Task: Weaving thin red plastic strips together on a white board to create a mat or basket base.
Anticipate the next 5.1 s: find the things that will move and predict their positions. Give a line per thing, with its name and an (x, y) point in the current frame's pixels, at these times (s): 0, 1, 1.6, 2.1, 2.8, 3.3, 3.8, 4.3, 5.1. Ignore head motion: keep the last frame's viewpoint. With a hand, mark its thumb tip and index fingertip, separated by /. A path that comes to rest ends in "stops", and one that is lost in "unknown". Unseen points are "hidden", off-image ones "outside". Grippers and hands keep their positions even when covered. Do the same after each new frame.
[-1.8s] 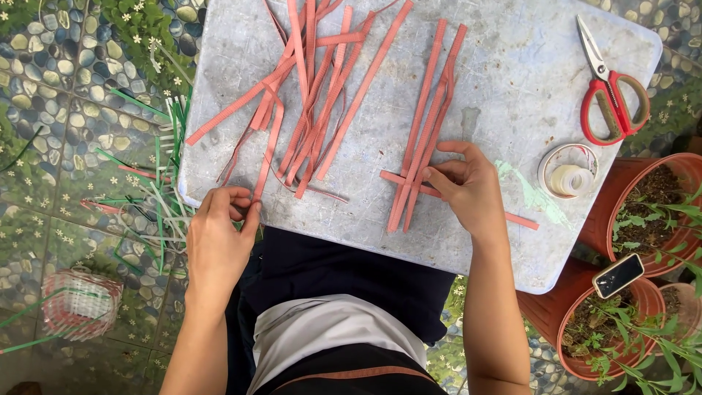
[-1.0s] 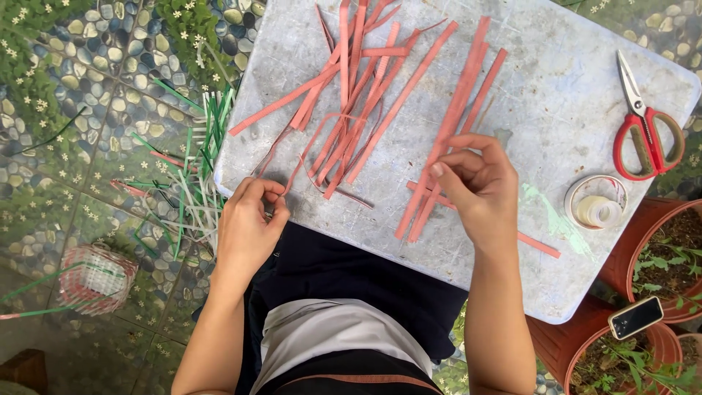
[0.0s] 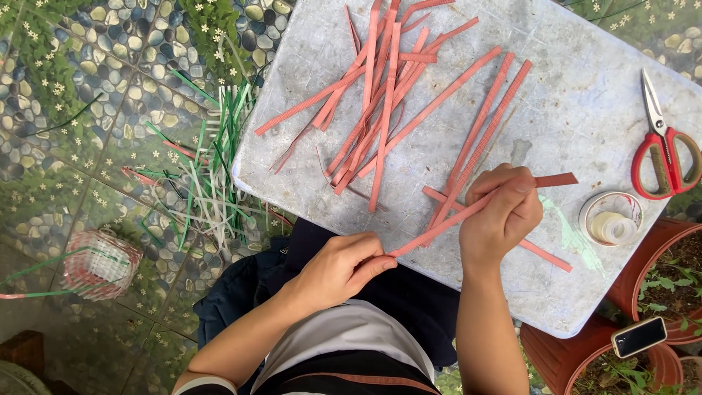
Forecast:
red plastic strip: (474, 208) (425, 307) (444, 206) (356, 130) (357, 108) (349, 114) (341, 121) stops
red plastic strip: (326, 91) (326, 91) (334, 83) (325, 67) outside (433, 129) (521, 304) (561, 171) (492, 156)
left hand: (393, 259)/(377, 267) (282, 254)/(300, 270) (294, 112)/(291, 105) (261, 108)/(267, 102) (257, 80)/(261, 64) (333, 167)/(340, 154) (426, 245)/(435, 245) (483, 256)/(476, 256) (439, 214)/(464, 178)
right hand: (536, 178)/(478, 188) (551, 346)/(508, 328) (449, 102)/(442, 145) (416, 80)/(408, 123) (368, 99)/(411, 57) (521, 117)/(498, 91) (628, 298)/(601, 307) (609, 140)/(572, 127) (481, 176)/(507, 156)

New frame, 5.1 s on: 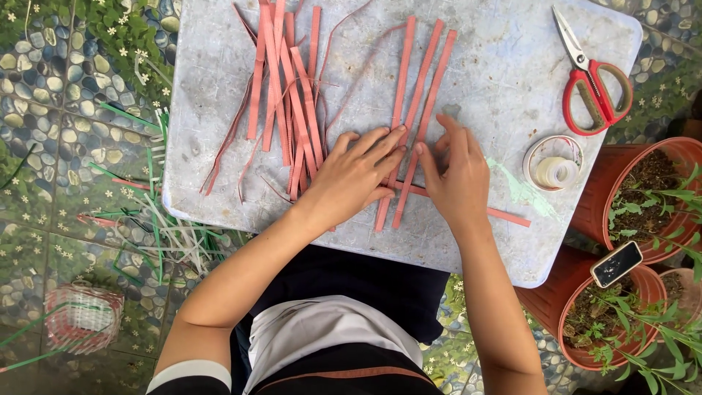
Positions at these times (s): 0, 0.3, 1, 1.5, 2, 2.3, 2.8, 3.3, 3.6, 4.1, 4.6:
red plastic strip: (424, 123) (424, 122) (425, 126) (427, 124) (427, 129) (427, 128) (426, 126) (495, 110) (457, 111) (457, 116) (419, 118)
left hand: (388, 193)/(402, 151) (388, 188)/(406, 147) (383, 196)/(405, 143) (380, 200)/(409, 144) (382, 205)/(408, 147) (386, 205)/(409, 149) (387, 207)/(408, 150) (387, 207)/(409, 151) (388, 207)/(408, 150) (386, 206)/(407, 150) (384, 211)/(406, 144)
right hand: (416, 146)/(435, 120) (400, 193)/(412, 155) (397, 195)/(405, 156) (400, 193)/(399, 157) (396, 191)/(421, 153) (412, 191)/(427, 184) (422, 185)/(429, 181) (450, 149)/(453, 140) (424, 168)/(432, 156) (397, 202)/(426, 142) (393, 221)/(426, 143)

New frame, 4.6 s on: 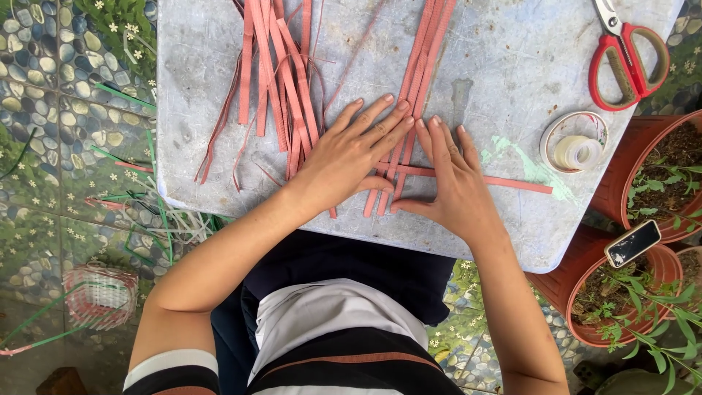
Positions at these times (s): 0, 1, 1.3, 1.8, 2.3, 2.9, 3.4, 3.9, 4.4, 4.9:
red plastic strip: (432, 172) (432, 172) (432, 172) (445, 184) (444, 193) (434, 196) (434, 189) stops
red plastic strip: (258, 105) (258, 105) (258, 105) (258, 105) (258, 105) (258, 105) (258, 105) (265, 83) (214, 36) (203, 69)
left hand: (386, 195)/(409, 123) (375, 190)/(403, 114) (380, 188)/(402, 115) (382, 186)/(408, 121) (383, 187)/(407, 121) (382, 185)/(407, 122) (383, 162)/(396, 132) (382, 167)/(393, 136) (382, 154)/(393, 120) (382, 161)/(397, 132)
right hand: (395, 205)/(431, 120) (382, 202)/(418, 121) (381, 198)/(418, 120) (404, 176)/(400, 167) (406, 184)/(400, 175) (402, 183)/(400, 173) (306, 60)/(296, 39) (302, 60)/(296, 53) outside (284, 84)/(316, 95)

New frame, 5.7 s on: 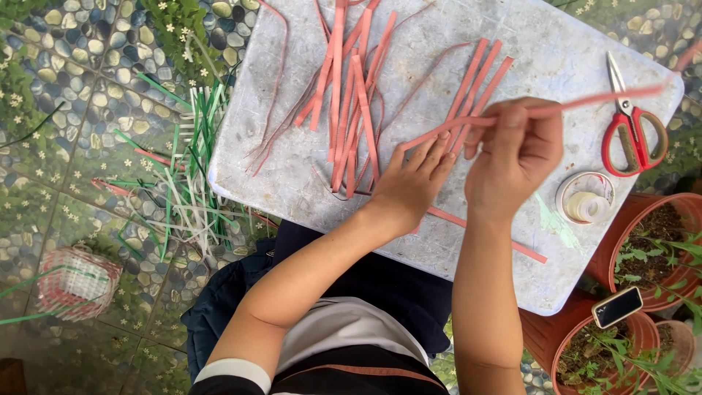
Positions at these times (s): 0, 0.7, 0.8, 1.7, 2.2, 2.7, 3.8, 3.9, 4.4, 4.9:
red plastic strip: (463, 114) (463, 114) (463, 114) (463, 114) (489, 125) (500, 134) stops
red plastic strip: (537, 112) (560, 229) (553, 236) (541, 206) (541, 203) (538, 213) (508, 200) (516, 204) (504, 208) (479, 193)
left hand: (407, 206)/(445, 156) (423, 213)/(460, 168) (423, 215)/(461, 168) (424, 213)/(464, 157) (424, 212)/(460, 148) (424, 212)/(459, 149) (436, 207)/(470, 154) (432, 208)/(467, 155) (432, 214)/(465, 161) (431, 217)/(467, 146)
right hand: (514, 110)/(508, 114) (502, 213)/(523, 211) (488, 213)/(514, 213) (481, 196)/(495, 201) (485, 192)/(501, 196) (478, 188)/(486, 199) (520, 193)/(503, 191) (526, 197)/(509, 197) (524, 207)/(512, 205) (574, 224)/(576, 208)

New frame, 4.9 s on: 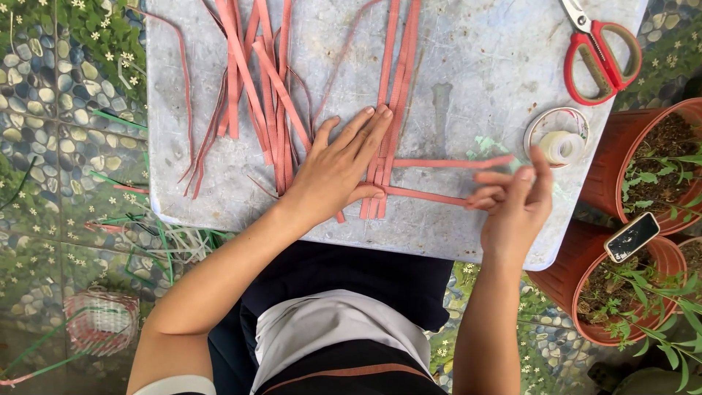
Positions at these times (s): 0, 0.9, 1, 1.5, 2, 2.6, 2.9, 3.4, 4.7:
red plastic strip: (433, 197) (435, 189) (430, 189) (421, 188) (420, 187) (422, 192) (422, 191) (420, 198) (412, 193)
red plastic strip: (382, 99) (382, 99) (382, 99) (382, 99) (373, 118) (375, 122) (372, 123) (374, 119) (378, 112)
red plastic strip: (394, 99) (394, 99) (394, 99) (394, 99) (378, 116) (382, 121) (382, 121) (382, 120) (387, 113)
red plastic strip: (401, 103) (401, 103) (401, 103) (401, 103) (386, 119) (388, 123) (387, 124) (390, 122) (395, 115)
red plastic strip: (428, 163) (428, 163) (428, 163) (423, 156) (417, 173) (418, 174) (417, 175) (414, 181) (422, 177)
left hand: (379, 198)/(390, 114) (362, 201)/(378, 150) (363, 200)/(379, 150) (362, 203)/(383, 144) (352, 182)/(358, 154) (364, 184)/(372, 153) (360, 199)/(374, 155) (360, 200)/(375, 152) (369, 200)/(385, 172)
right hand: (533, 173)/(538, 153) (411, 187)/(404, 181) (405, 186)/(398, 179) (393, 182)/(393, 152) (388, 183)/(387, 165) (388, 181)/(387, 165) (380, 190)/(377, 164) (374, 197)/(378, 175) (474, 193)/(474, 188)

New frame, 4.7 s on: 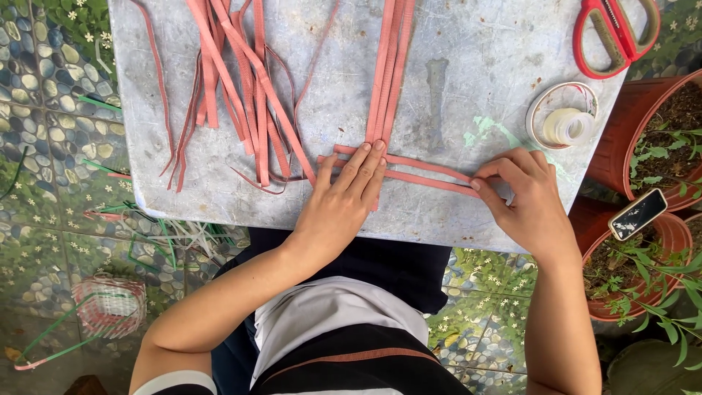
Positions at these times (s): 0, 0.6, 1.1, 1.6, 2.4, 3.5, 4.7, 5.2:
red plastic strip: (422, 165) (422, 163) (420, 165) (422, 166) (414, 162) (414, 164) (408, 162) (409, 160)
left hand: (367, 191)/(383, 161) (367, 198)/(380, 158) (368, 201)/(378, 159) (369, 203)/(382, 161) (369, 201)/(381, 161) (366, 200)/(381, 165) (363, 193)/(381, 165) (358, 194)/(376, 131)
right hand: (477, 181)/(478, 175) (479, 175)/(492, 183) (478, 171)/(491, 177) (478, 180)/(483, 175) (461, 175)/(470, 173) (476, 190)/(474, 191) (396, 188)/(408, 147) (382, 179)/(385, 141)

